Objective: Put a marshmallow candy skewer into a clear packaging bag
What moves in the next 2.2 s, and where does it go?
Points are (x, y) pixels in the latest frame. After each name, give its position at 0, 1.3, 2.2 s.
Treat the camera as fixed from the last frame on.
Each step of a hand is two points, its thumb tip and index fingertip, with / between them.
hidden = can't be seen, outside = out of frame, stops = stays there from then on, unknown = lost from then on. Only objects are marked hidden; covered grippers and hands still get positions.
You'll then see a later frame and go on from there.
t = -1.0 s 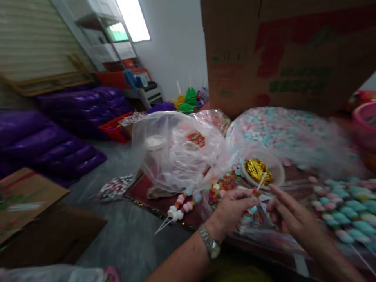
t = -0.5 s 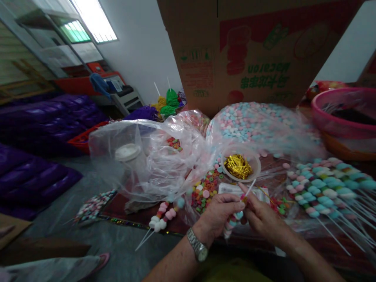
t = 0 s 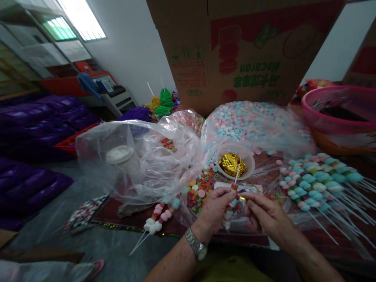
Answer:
wrapped marshmallow skewer: (230, 208) (231, 220) (228, 238)
gold twist tie: (242, 198) (239, 200) (242, 209)
left hand: (238, 192)/(237, 196) (239, 204)/(242, 212) (239, 220)/(245, 199)
right hand: (251, 203)/(241, 198) (241, 203)/(239, 186) (239, 215)/(236, 220)

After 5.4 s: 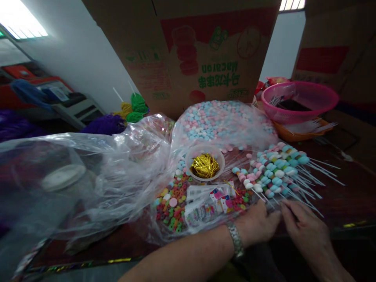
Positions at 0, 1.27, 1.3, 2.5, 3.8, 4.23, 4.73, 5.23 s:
clear printed packaging bag: (214, 208) (219, 209) (219, 209) (222, 215) (207, 206) (209, 210) (209, 212) (213, 211)
blue, pink and white marshmallow skewer: (245, 181) (245, 181) (245, 181) (245, 181) (247, 206) (251, 204) (252, 209) (253, 210)
left hand: (282, 211)/(278, 209) (221, 220)/(212, 215) (220, 220)/(211, 216) (221, 220)/(214, 226) (198, 203)/(199, 213) (202, 205)/(203, 220) (201, 206)/(200, 222) (206, 207)/(203, 220)
right hand: (283, 208)/(280, 204) (223, 212)/(222, 206) (223, 211)/(221, 201) (227, 211)/(230, 222) (286, 217)/(275, 212) (288, 215)/(281, 215) (287, 216)/(280, 217) (293, 219)/(287, 224)

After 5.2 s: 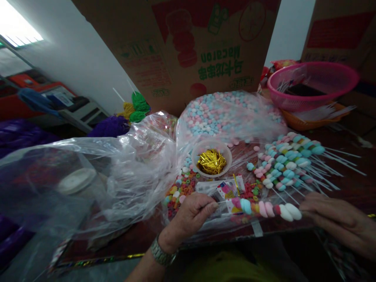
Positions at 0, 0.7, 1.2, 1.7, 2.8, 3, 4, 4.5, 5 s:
clear printed packaging bag: (224, 208) (225, 208) (224, 208) (222, 209) (234, 216) (236, 216) (221, 197) (214, 200) (213, 203)
blue, pink and white marshmallow skewer: (270, 210) (274, 205) (273, 202) (272, 208) (249, 215) (245, 218) (226, 199) (218, 202) (216, 206)
left hand: (216, 205)/(214, 216) (216, 205)/(219, 218) (215, 205)/(218, 218) (213, 204)/(215, 220) (253, 246)/(240, 229) (258, 248)/(241, 226) (189, 192)/(183, 186) (192, 173)/(197, 179) unknown
right hand: (313, 216)/(305, 220) (304, 211)/(302, 220) (302, 212)/(296, 219) (303, 214)/(302, 218) unknown

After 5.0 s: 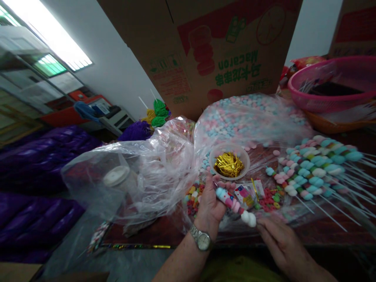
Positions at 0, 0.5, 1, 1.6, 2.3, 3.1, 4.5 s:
clear printed packaging bag: (231, 203) (230, 203) (228, 200) (229, 203) (224, 189) (237, 203) (230, 236)
blue, pink and white marshmallow skewer: (235, 206) (233, 206) (230, 203) (227, 202) (223, 188) (234, 207) (229, 241)
right hand: (260, 228)/(257, 235) (246, 219)/(250, 235) (256, 221)/(248, 221) (238, 215)/(245, 232) (241, 211)/(237, 217) (250, 202)/(245, 191) (242, 202)/(245, 217)

